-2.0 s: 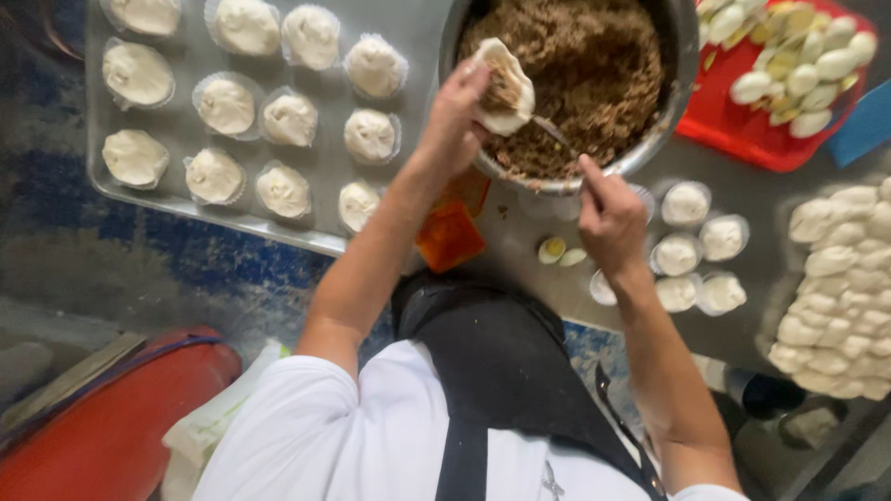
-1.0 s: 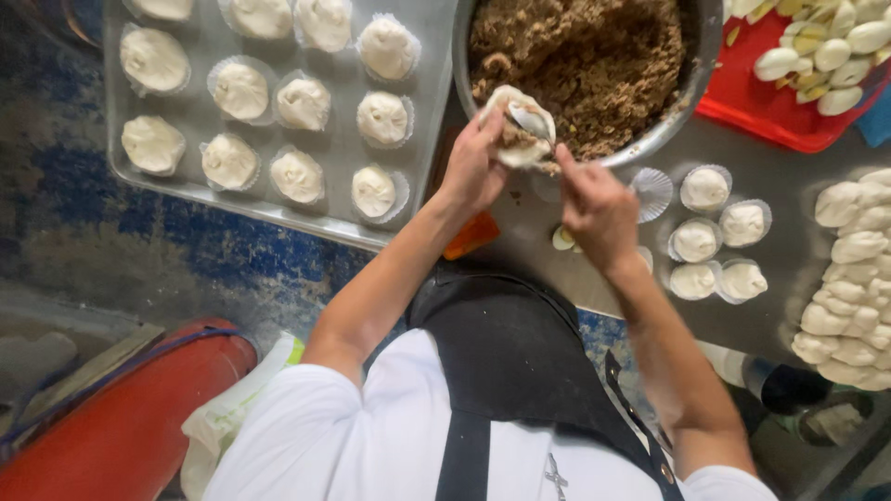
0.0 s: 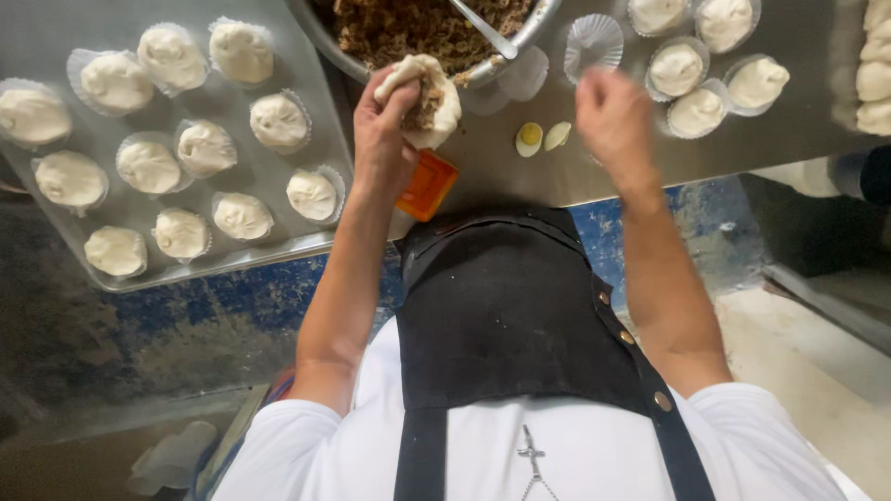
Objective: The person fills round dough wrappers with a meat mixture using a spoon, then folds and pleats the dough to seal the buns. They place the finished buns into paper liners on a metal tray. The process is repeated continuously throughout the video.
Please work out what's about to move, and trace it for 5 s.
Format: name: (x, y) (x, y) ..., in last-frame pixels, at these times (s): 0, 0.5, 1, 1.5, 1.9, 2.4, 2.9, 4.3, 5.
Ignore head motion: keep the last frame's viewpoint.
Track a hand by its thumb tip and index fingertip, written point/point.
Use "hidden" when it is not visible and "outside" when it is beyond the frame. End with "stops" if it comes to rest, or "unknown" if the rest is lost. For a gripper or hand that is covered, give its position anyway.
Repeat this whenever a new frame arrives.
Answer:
filled dough bun: (423, 102) (487, 123) (497, 130) (486, 141) (488, 140) (518, 140) (534, 164) (520, 134) (494, 167)
boiled egg white wedge: (557, 135) (576, 126) (496, 125) (487, 134) (502, 136) (523, 140) hidden hidden hidden
egg yolk piece: hidden hidden (553, 122) (560, 118) (477, 125) (506, 133) hidden hidden hidden
left hand: (412, 86)/(413, 65) (466, 102)/(482, 83) (495, 126)/(498, 93) (490, 143)/(490, 100) (486, 124)/(495, 93) (514, 141)/(520, 96) (531, 154)/(544, 123) (495, 132)/(510, 87) (510, 242)/(500, 110)
right hand: (579, 82)/(584, 80) (564, 120)/(576, 110) (579, 105)/(584, 90) (556, 117)/(563, 105) (506, 141)/(511, 117) (547, 149)/(560, 123) (558, 164)/(566, 126) (524, 141)/(552, 120) (537, 156)/(550, 134)

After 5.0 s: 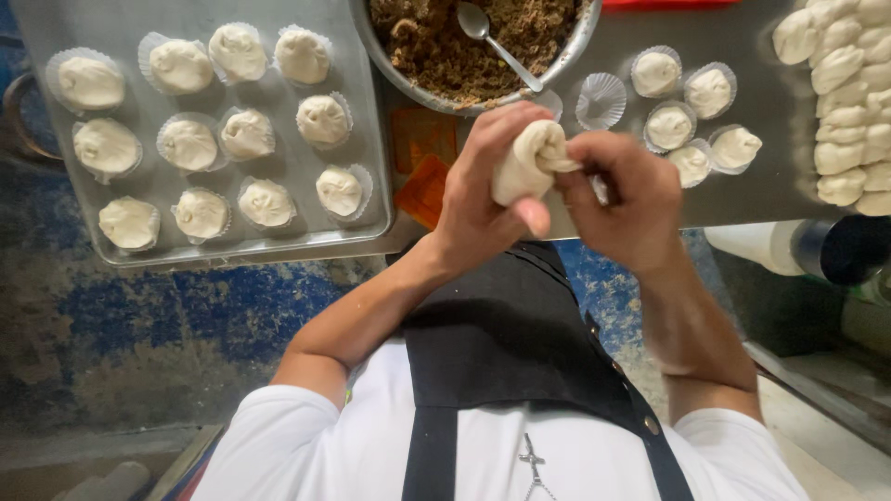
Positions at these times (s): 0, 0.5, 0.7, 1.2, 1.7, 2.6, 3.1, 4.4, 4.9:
metal spoon: (501, 52) (501, 52) (501, 52) (501, 52) (501, 52) (501, 52) (501, 52) (501, 52) outside
filled dough bun: (530, 161) (530, 174) (522, 173) (534, 151) (510, 180) (581, 96) stops
filled dough bun: hidden hidden hidden hidden hidden (845, 13) (826, 35) (482, 176) (457, 157)
left hand: (539, 230)/(536, 118) (505, 155)/(557, 146) (500, 137)/(552, 137) (524, 157)/(542, 96) (498, 128)/(540, 132) (572, 137)/(577, 137) (620, 119)/(637, 127) (491, 165)/(500, 138) (444, 146)/(451, 137)
right hand: (560, 167)/(572, 149) (546, 185)/(564, 151) (537, 184)/(551, 162) (535, 179)/(537, 160) (511, 219)/(529, 154) (739, 47)/(773, 19) (821, 14)/(831, 8) (502, 118)/(496, 117) (527, 13)/(541, 10)

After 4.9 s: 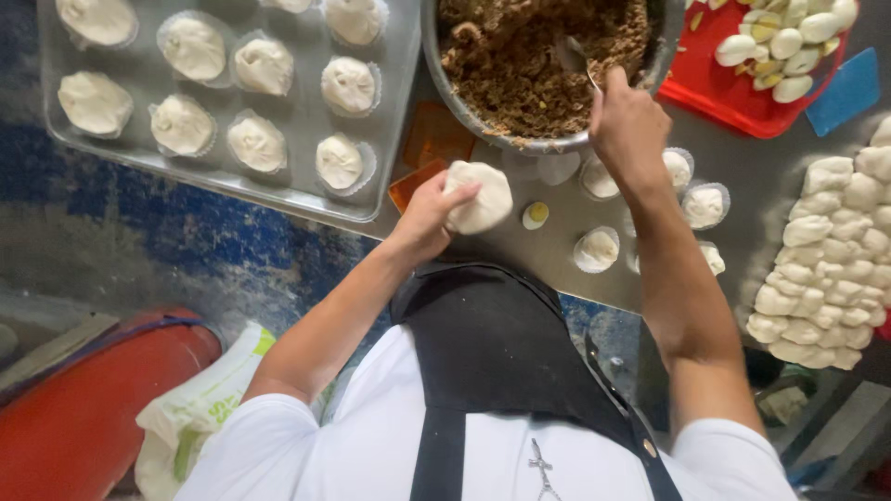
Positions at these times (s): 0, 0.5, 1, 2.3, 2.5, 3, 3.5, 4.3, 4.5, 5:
metal spoon: (585, 71) (514, 117) (538, 118) (537, 113) (560, 109) (588, 119) (552, 109) (587, 251) (597, 229) (644, 125)
filled dough bun: (477, 196) (458, 151) (473, 146) (516, 98) (520, 107) (513, 115) (489, 126) (539, 223) (559, 228) (577, 212)
boiled egg slice with yolk: (536, 214) (536, 214) (536, 214) (536, 214) (536, 214) (536, 214) (536, 214) (566, 239) (566, 232) (565, 208)
left hand: (471, 182)/(478, 174) (456, 141)/(464, 134) (459, 129)/(476, 121) (496, 77)/(520, 76) (523, 92)/(522, 77) (507, 98)/(507, 86) (472, 101)/(487, 93) (551, 223)/(555, 214) (566, 218)/(568, 213) (575, 218)/(591, 190)
right hand: (589, 94)/(602, 96) (532, 132)/(532, 140) (558, 129)/(547, 120) (554, 165)/(554, 134) (577, 176)/(582, 136) (593, 173)/(600, 135) (583, 142)/(604, 99) (569, 240)/(578, 229) (575, 238)/(589, 228) (590, 238)/(602, 232)

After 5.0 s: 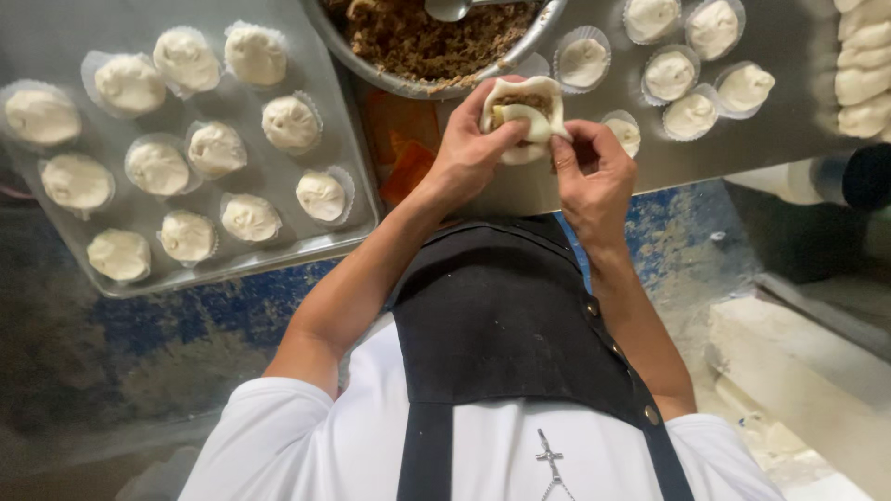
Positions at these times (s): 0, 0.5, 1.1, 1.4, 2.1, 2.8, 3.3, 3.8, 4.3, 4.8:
filled dough bun: (523, 118) (533, 128) (527, 143) (528, 155) (530, 149) (530, 129) (537, 114) (550, 108) (553, 124) (550, 131)
boiled egg slice with yolk: (521, 118) (536, 128) (522, 138) hidden hidden hidden hidden hidden hidden hidden
left hand: (524, 125)/(527, 87) (534, 145)/(541, 98) (541, 161)/(555, 124) (534, 151)/(555, 110) (538, 174)/(544, 77) (517, 111)/(538, 92) (513, 95)/(535, 66) (547, 156)/(550, 60) (540, 102)/(574, 90) (552, 83)/(574, 92)
right hand: (549, 138)/(560, 124) (554, 138)/(566, 115) (540, 152)/(545, 134) (535, 158)/(545, 140) (530, 163)/(536, 150) (524, 140)/(545, 123) (543, 123)/(554, 106) (575, 114)/(598, 88) (569, 141)/(586, 116) (553, 147)/(567, 121)

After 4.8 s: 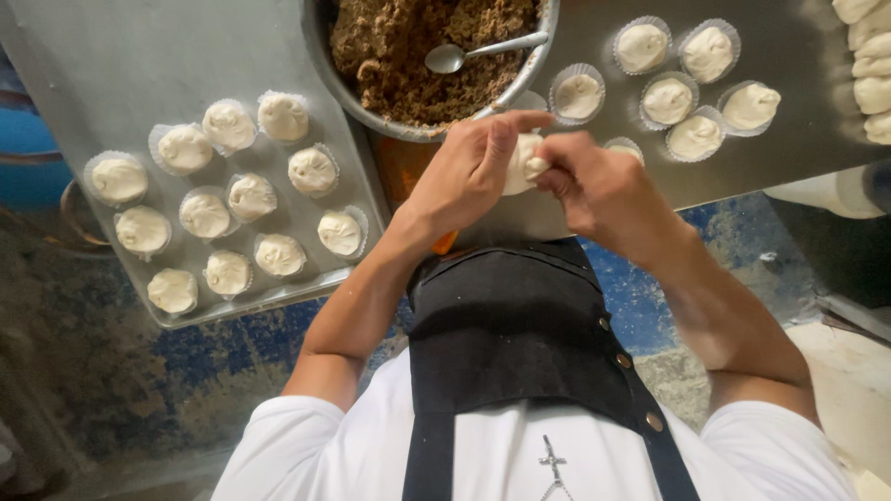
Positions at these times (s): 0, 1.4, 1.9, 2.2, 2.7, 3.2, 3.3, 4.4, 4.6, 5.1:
filled dough bun: (576, 95) (576, 95) (576, 95) (576, 95) (576, 95) (576, 95) (576, 95) (576, 95) (566, 101) (543, 115)
filled dough bun: (522, 163) (546, 127) (528, 161) (635, 181) (624, 196) (611, 211) (556, 192) (208, 104) stops
bun in paper liner: (624, 152) (624, 152) (624, 152) (624, 152) (554, 187) (155, 110) (135, 105) (170, 135) stops
bun in paper liner: (695, 136) (695, 136) (695, 136) (695, 136) (636, 156) (621, 145) (556, 122) (170, 44) stops
bun in paper liner: (749, 107) (749, 107) (749, 107) (749, 107) (749, 107) (749, 107) (749, 107) (749, 107) (749, 107) (674, 149)
white paper liner: (529, 103) hidden (526, 142) (641, 186) hidden hidden hidden (242, 105) stops
left hand: (507, 123)/(546, 125) (507, 148)/(505, 134) (498, 141)/(527, 133) (586, 163)/(600, 155) (569, 212)/(553, 210) (174, 118)/(205, 128) (160, 105)/(180, 121) (244, 112)/(224, 88) (294, 118)/(283, 81) (581, 161)/(570, 141)
right hand: (529, 177)/(537, 152) (542, 144)/(560, 108) (545, 169)/(561, 130) (634, 189)/(658, 166) (609, 180)/(657, 137) (572, 134)/(610, 92) (511, 121)/(545, 68) (179, 37)/outside (470, 43)/outside (652, 164)/(687, 126)

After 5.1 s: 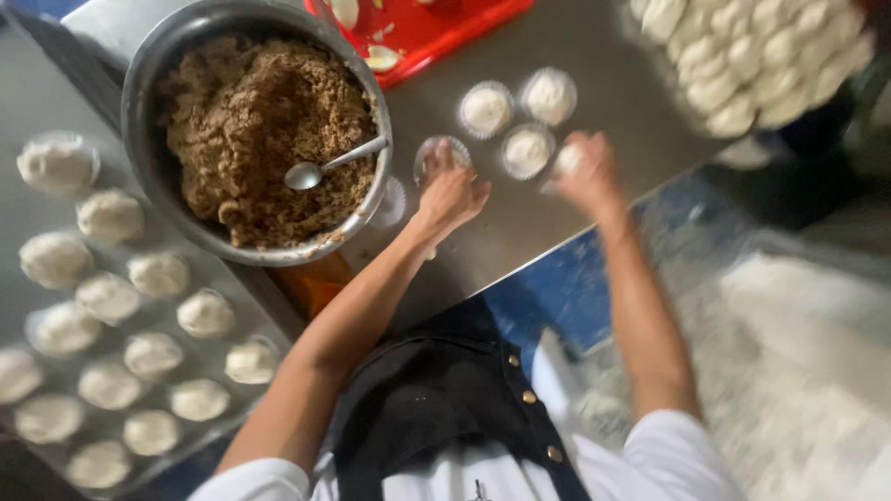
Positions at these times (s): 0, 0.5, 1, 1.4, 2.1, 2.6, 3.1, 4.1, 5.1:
filled dough bun: (441, 157) (279, 203) (45, 189) (45, 189) (45, 189) (45, 189) (45, 189) (45, 189) hidden
bun in paper liner: (571, 161) (547, 178) (97, 77) (81, 75) (37, 119) (37, 119) (37, 119) (37, 119) hidden
bun in paper liner: (526, 150) (526, 143) (5, 130) (6, 84) (38, 50) (38, 50) (38, 50) (38, 50) hidden
bun in paper liner: (486, 109) (486, 109) (486, 109) (486, 109) (486, 109) (517, 151) outside outside hidden
bun in paper liner: (548, 96) (548, 96) (548, 96) (548, 96) (585, 80) (510, 98) outside outside hidden
left hand: (488, 191)/(474, 175) (279, 204)/(302, 201) (51, 178)/(39, 165) (95, 362)/(74, 346) (301, 278)/(295, 248) (324, 290)/(307, 263) (130, 442)/(115, 419) (164, 483)/(171, 450) (678, 245)/(712, 224)
right hand: (554, 180)/(574, 140) (512, 149)/(531, 122) (62, 140)/outside (81, 106)/(1, 57) (582, 100)/(589, 39) (508, 98)/(520, 77) outside (129, 296)/(97, 245) (683, 235)/(716, 218)

